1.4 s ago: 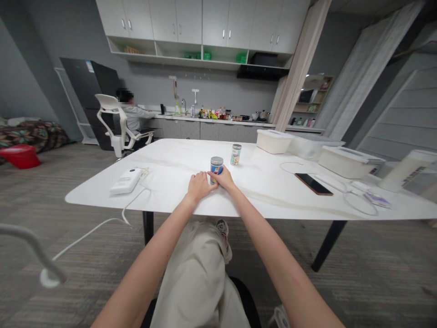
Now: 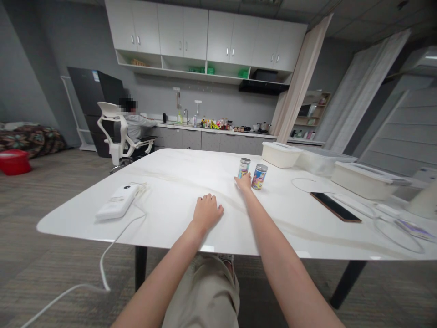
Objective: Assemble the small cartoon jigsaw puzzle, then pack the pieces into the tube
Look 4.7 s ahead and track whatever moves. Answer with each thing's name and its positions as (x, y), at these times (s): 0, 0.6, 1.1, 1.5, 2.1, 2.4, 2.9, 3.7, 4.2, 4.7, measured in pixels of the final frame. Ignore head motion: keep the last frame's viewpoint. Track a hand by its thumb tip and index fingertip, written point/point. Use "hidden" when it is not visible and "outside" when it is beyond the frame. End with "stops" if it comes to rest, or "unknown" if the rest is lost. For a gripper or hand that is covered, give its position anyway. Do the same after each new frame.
puzzle tube with dark blue picture: (259, 177) (259, 177) (259, 177) (259, 177) (252, 175) (241, 175) (212, 177) stops
clear plastic puzzle tube: (244, 169) (234, 177) (224, 190) (223, 191) (227, 195) (227, 196) (225, 193) (228, 197) (227, 197) (229, 202)
round silver tube lid: (245, 160) (237, 167) (229, 179) (227, 179) (229, 182) (230, 183) (227, 181) (232, 183) (239, 182) (237, 187)
turquoise cartoon picture sheet: (244, 170) (234, 178) (224, 191) (223, 192) (227, 196) (227, 197) (225, 194) (228, 199) (226, 199) (229, 202)
left hand: (220, 205)/(214, 203) (218, 204)/(214, 202) (225, 201)/(218, 196) (224, 203)/(217, 198) (229, 205)/(220, 202) (230, 207)/(222, 203) (228, 203)/(218, 201) (232, 211)/(225, 197) (228, 210)/(224, 197) (228, 211)/(227, 197)
right hand: (236, 178)/(247, 173) (228, 183)/(235, 179) (219, 194)/(220, 191) (223, 190)/(223, 193) (243, 179)/(251, 177) unknown

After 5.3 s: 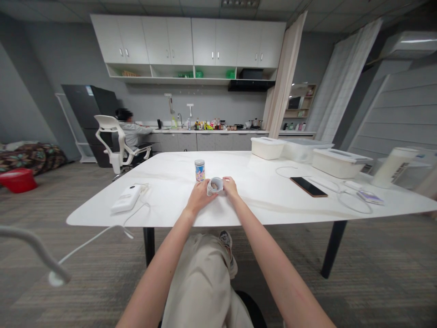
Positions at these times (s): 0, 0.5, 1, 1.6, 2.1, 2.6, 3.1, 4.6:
round silver tube lid: (225, 182) (223, 186) hidden hidden hidden (242, 185) stops
turquoise cartoon picture sheet: (214, 187) (213, 185) (215, 186) (218, 184) (216, 181) (215, 187) (214, 183) (206, 181)
left hand: (215, 194)/(214, 183) (218, 193)/(212, 184) (217, 198)/(213, 194) (207, 187)/(210, 184) (218, 194)/(216, 185) (218, 197)/(213, 191) (212, 192)/(209, 183) (210, 184)/(199, 178)
right hand: (221, 180)/(221, 179) (225, 186)/(223, 182) (221, 173)/(216, 175) (212, 181)/(217, 175) (212, 179)/(216, 179) (231, 174)/(231, 178) (230, 174)/(220, 178) (217, 180)/(212, 182)

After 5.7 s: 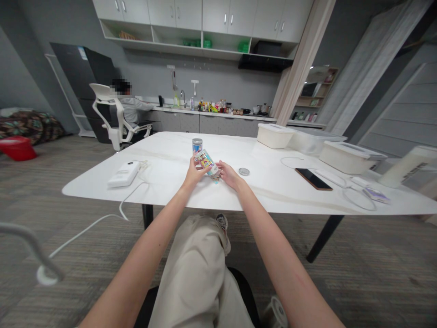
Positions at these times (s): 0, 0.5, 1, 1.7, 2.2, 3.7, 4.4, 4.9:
clear plastic puzzle tube: (208, 165) (208, 163) (208, 161) (204, 159) (207, 164) (229, 159) (230, 160) (221, 160)
turquoise cartoon picture sheet: (208, 164) (208, 162) (208, 160) (203, 158) (207, 164) (229, 161) (230, 162) (221, 161)
left hand: (211, 168)/(199, 153) (212, 168)/(203, 158) (212, 166)/(205, 156) (206, 160)/(199, 156) (200, 155)/(200, 158) (201, 176)/(203, 170) (205, 176)/(209, 170) (206, 166)/(206, 162)
right hand: (218, 161)/(215, 165) (219, 160)/(216, 165) (219, 160)/(216, 164) (216, 159)/(215, 164) (214, 161)/(213, 163) (224, 159)/(231, 160) (226, 162)/(233, 159) (219, 165)/(224, 157)

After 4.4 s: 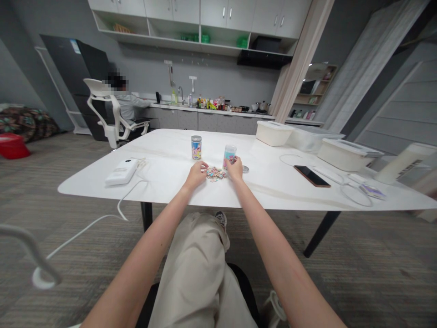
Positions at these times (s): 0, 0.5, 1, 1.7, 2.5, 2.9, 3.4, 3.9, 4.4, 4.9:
clear plastic puzzle tube: (229, 158) (220, 157) (214, 163) (214, 165) (214, 164) stops
turquoise cartoon picture sheet: (229, 159) (220, 158) (214, 163) (214, 165) (214, 164) stops
left hand: (204, 173)/(208, 168) (205, 163)/(205, 160) (212, 169)/(215, 164) (217, 173)/(218, 167) (209, 173)/(213, 173) (209, 168)/(212, 162) (206, 168)/(210, 158) stops
right hand: (225, 159)/(232, 157) (218, 162)/(224, 154) (219, 167)/(217, 157) (217, 170)/(215, 160) (219, 169)/(215, 159) (220, 167)/(216, 158) (216, 168)/(216, 157) (218, 169)/(215, 159) (212, 168)/(212, 157) (213, 169)/(213, 158)

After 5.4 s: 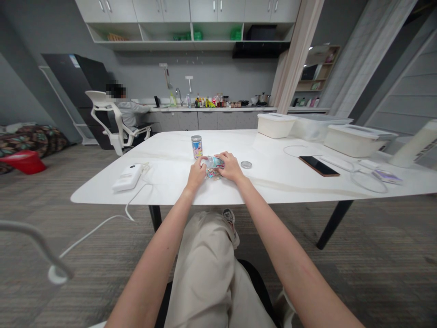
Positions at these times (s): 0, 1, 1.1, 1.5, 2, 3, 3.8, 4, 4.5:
clear plastic puzzle tube: (213, 162) (216, 163) (215, 163) (215, 161) (214, 160) (213, 163) (220, 159) (227, 157) (236, 153)
left hand: (203, 166)/(208, 160) (215, 172)/(216, 174) (214, 172)/(215, 172) (208, 168)/(212, 165) (210, 169)/(212, 157) (209, 162)/(210, 164) (206, 163)/(207, 163) (196, 158)/(198, 158) (198, 159)/(201, 160)
right hand: (218, 169)/(214, 158) (220, 170)/(216, 158) (220, 169)/(216, 158) (215, 166)/(217, 156) (215, 164)/(216, 155) (216, 164)/(214, 156) (229, 163)/(222, 151) (231, 164)/(227, 151) (230, 157)/(239, 150)

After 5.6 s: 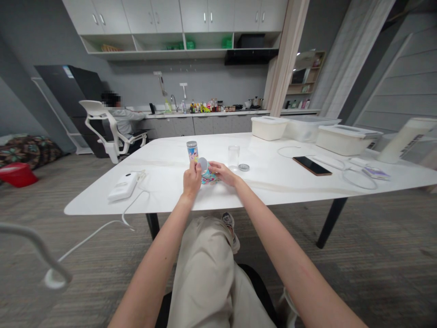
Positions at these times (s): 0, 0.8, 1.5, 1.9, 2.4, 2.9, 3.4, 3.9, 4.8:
turquoise cartoon picture sheet: (204, 169) (208, 168) (209, 165) (213, 164) (209, 162) (207, 162) (206, 163) (204, 161) (199, 166)
left hand: (198, 165)/(201, 167) (206, 169)/(204, 169) (201, 165)/(201, 168) (207, 168)/(206, 168) (200, 165)/(199, 166) (193, 164)/(193, 169) (189, 167)/(194, 169) (187, 168)/(190, 162) (184, 170)/(185, 163)
right hand: (207, 169)/(205, 166) (208, 169)/(207, 168) (209, 166)/(206, 164) (209, 171)/(207, 168) (212, 162)/(210, 160) (216, 160)/(220, 162) (215, 161)/(217, 161) (215, 161)/(218, 163) (218, 166)/(217, 163)

